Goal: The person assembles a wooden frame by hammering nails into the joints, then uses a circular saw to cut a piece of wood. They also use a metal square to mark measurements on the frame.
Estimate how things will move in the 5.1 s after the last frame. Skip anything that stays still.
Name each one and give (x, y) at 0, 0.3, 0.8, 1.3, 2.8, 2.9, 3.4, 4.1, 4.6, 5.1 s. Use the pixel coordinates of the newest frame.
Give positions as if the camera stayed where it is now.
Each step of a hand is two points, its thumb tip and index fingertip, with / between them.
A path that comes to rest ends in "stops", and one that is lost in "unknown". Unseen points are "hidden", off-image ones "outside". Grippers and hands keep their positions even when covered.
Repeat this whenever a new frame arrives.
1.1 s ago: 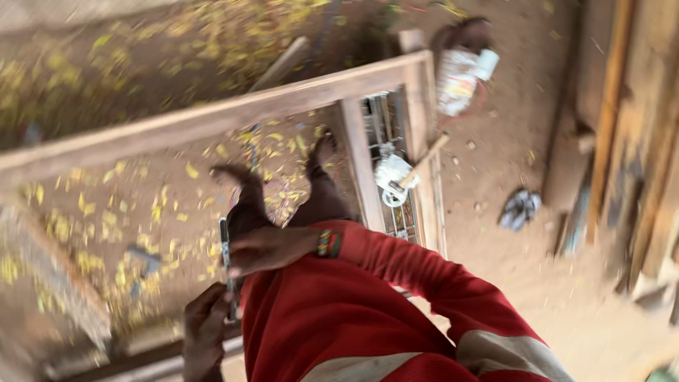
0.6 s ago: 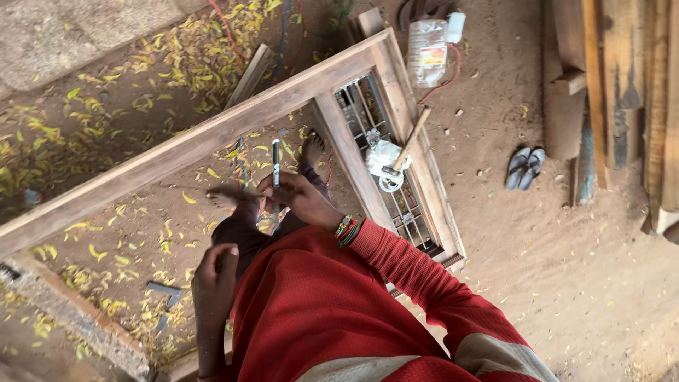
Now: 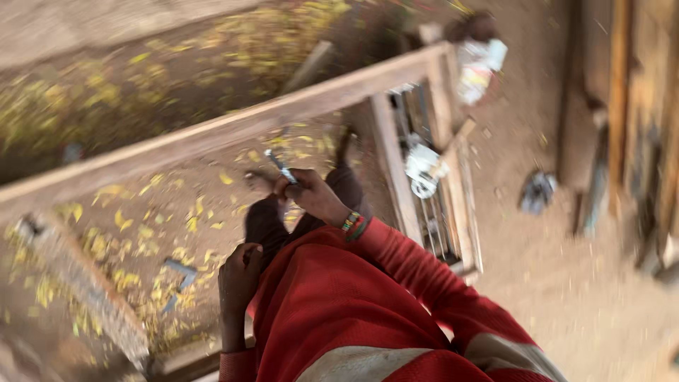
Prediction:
dark marker pen with a white end: (284, 172) (191, 209) (147, 141) (208, 133) (193, 149) (190, 147) (193, 148) (190, 133) (204, 134) (215, 129)
left hand: (257, 247)/(256, 246) (178, 286)/(187, 285) (112, 243)/(100, 243) (127, 155)/(119, 131) (169, 152)/(177, 148) (171, 153)/(170, 150) (176, 157)/(159, 153) (179, 157)/(167, 147) (183, 154)/(169, 141) (94, 163)/(88, 168)
right hand: (287, 192)/(279, 193) (194, 225)/(198, 224) (144, 148)/(141, 143) (219, 152)/(199, 118) (208, 143)/(199, 131) (205, 141)/(195, 129) (207, 147)/(198, 132) (193, 129)/(201, 131) (208, 133)/(211, 132) (217, 129)/(214, 127)

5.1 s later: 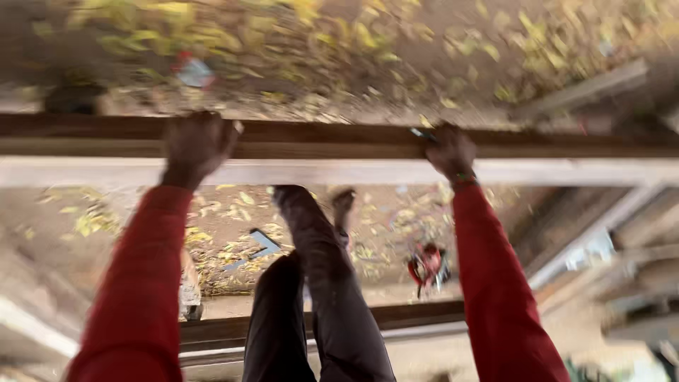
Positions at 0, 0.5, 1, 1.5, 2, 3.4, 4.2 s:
dark marker pen with a white end: (425, 135) (441, 128) (65, 123) outside outside outside outside
left hand: (246, 126)/(230, 124) (256, 130)/(248, 133) (153, 104)/(169, 112) outside outside outside outside
right hand: (430, 138)/(426, 130) (435, 131)/(437, 126) (81, 127)/(45, 111) outside outside outside outside

